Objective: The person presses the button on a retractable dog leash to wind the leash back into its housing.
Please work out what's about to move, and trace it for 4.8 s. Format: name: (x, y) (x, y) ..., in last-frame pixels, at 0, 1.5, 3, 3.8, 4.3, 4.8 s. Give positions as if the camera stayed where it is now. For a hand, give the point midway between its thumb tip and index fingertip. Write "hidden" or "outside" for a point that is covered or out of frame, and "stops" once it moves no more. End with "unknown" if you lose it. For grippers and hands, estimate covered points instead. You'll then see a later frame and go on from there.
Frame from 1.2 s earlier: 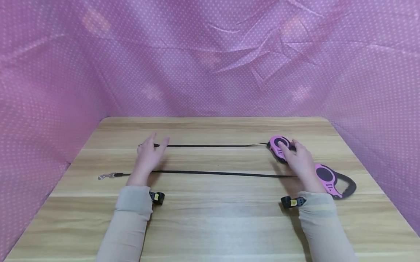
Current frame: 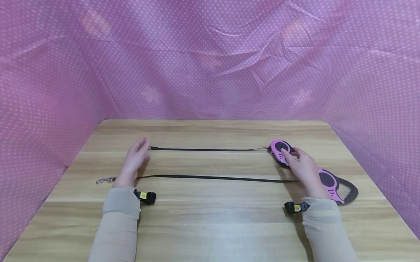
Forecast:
left hand: (143, 138) (149, 150) (152, 160) (152, 150) (154, 146) (154, 145)
right hand: (286, 148) (283, 152) (277, 164) (279, 165) (279, 159) (281, 157)

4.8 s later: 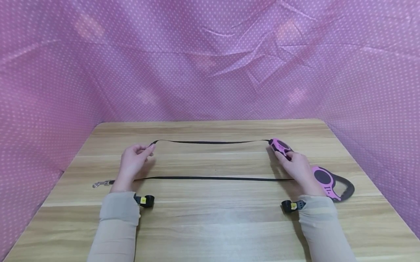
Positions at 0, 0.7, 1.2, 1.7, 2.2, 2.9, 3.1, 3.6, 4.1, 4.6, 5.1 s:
pink and black retractable dog leash: (282, 147) (285, 144) (286, 141) (288, 140) (287, 142) (283, 142) (282, 142) (280, 143) (278, 143) stops
left hand: (150, 146) (143, 144) (133, 143) (132, 143) (133, 143) (137, 143) (139, 143) (143, 144) (148, 145) (150, 145) (151, 146)
right hand: (277, 155) (282, 151) (284, 154) (285, 154) (283, 153) (281, 154) (281, 154) (278, 154) stops

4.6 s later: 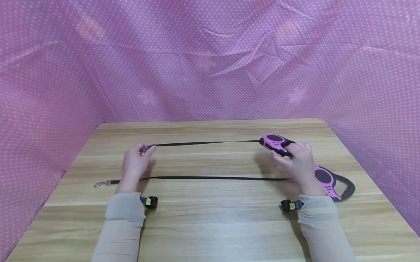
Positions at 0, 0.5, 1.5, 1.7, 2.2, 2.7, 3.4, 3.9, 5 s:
pink and black retractable dog leash: (277, 143) (276, 143) (275, 144) (276, 144) (274, 144) (272, 145) (269, 146) (267, 145) (263, 148)
left hand: (150, 145) (152, 146) (154, 146) (155, 146) (156, 146) (158, 145) (162, 144) (164, 144) (168, 145)
right hand: (276, 155) (275, 154) (276, 154) (275, 153) (275, 153) (272, 153) (269, 153) (266, 152) (261, 155)

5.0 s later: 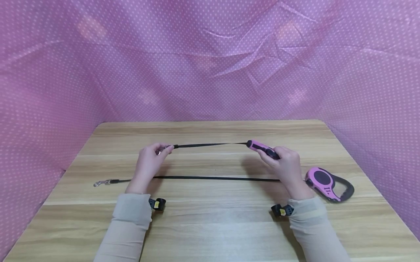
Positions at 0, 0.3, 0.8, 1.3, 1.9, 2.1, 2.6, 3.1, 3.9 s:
pink and black retractable dog leash: (264, 149) (262, 149) (259, 150) (258, 151) (255, 152) (255, 152) (253, 152) (252, 153) (249, 154)
left hand: (169, 146) (170, 147) (173, 147) (176, 149) (178, 150) (179, 150) (180, 150) (182, 151) (185, 151)
right hand: (262, 156) (261, 156) (258, 156) (256, 158) (255, 159) (254, 159) (252, 160) (251, 161) (249, 163)

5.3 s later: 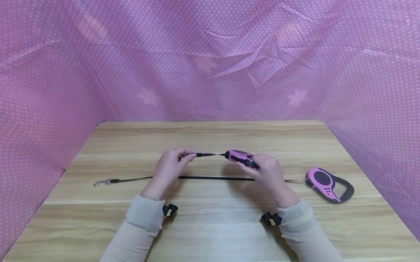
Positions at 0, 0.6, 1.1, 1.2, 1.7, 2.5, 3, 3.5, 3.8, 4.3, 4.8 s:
pink and black retractable dog leash: (241, 158) (239, 160) (237, 161) stops
left hand: (192, 154) (196, 155) (198, 157) (198, 157) (200, 156) (201, 157) (201, 158) (200, 160) (200, 160) (200, 163) (202, 164)
right hand: (244, 166) (240, 168) (238, 169) (238, 169) (236, 169) (236, 170) (234, 170) (233, 171) (232, 171) (232, 172) (234, 169)

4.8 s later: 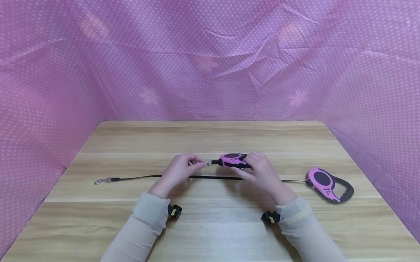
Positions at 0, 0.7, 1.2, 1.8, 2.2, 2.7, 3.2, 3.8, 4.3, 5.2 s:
pink and black retractable dog leash: (235, 160) (231, 154) (230, 151) (229, 153) (229, 153) (231, 151) stops
left hand: (202, 163) (199, 156) (198, 154) (196, 155) (197, 156) (196, 154) (195, 152) (189, 151) (182, 154) (167, 169)
right hand: (235, 169) (231, 161) (230, 158) (233, 163) (234, 165) (237, 163) (239, 159) (241, 156) (244, 163) (251, 175)

